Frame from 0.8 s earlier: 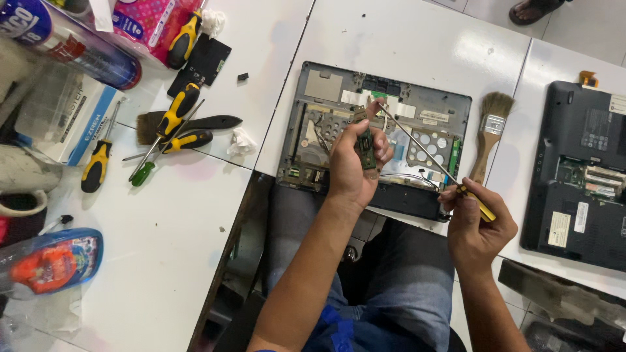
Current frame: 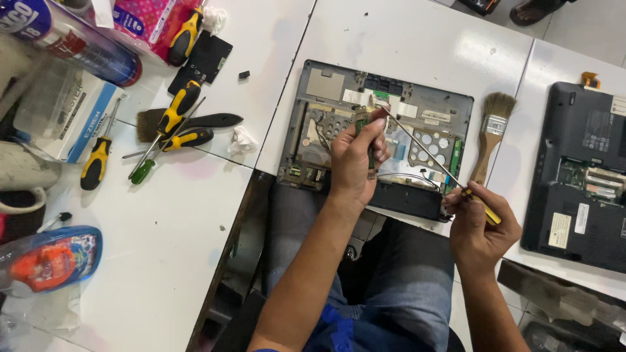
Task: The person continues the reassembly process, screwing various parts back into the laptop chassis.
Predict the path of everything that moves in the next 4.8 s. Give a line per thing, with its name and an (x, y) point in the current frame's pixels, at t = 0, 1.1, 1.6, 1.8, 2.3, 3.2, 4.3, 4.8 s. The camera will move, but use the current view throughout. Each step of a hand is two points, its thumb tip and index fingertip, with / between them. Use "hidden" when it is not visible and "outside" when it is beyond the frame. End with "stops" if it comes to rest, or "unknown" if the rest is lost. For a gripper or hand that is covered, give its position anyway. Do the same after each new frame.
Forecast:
long yellow-handled screwdriver: (445, 171) (453, 171) (453, 171) (461, 175) (487, 191) (494, 195) (488, 182) (486, 184)
small green circuit board: (368, 147) (372, 138) (372, 138) (366, 133) (365, 139) (367, 146) (373, 122) (385, 144)
left hand: (382, 123)/(387, 114) (392, 123)/(395, 123) (389, 125)/(399, 119) (386, 126)/(391, 120) (390, 135)/(392, 126) (394, 141)/(396, 131) (366, 128)/(391, 123) (384, 139)/(382, 122)
right hand: (474, 200)/(469, 186) (485, 204)/(479, 187) (486, 204)/(479, 188) (495, 207)/(488, 192) (533, 214)/(520, 206) (539, 210)/(524, 206) (542, 199)/(520, 198) (534, 204)/(517, 198)

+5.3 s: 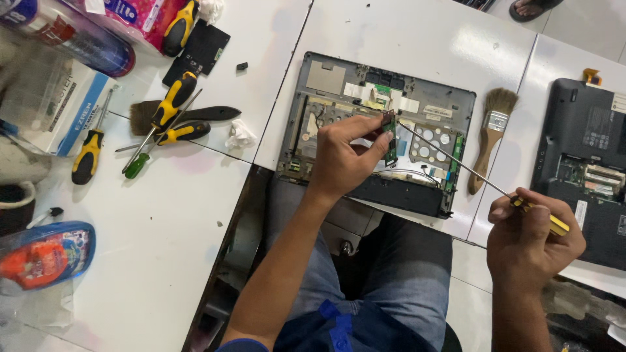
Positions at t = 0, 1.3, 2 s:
long yellow-handled screwdriver: (488, 182) (468, 172) (433, 156)
small green circuit board: (389, 139) (377, 124) (363, 122)
left hand: (389, 136)/(386, 118) (380, 130)/(381, 113) (369, 118)/(378, 104)
right hand: (537, 204)/(519, 196) (500, 189)/(496, 180) (458, 176)/(456, 173)

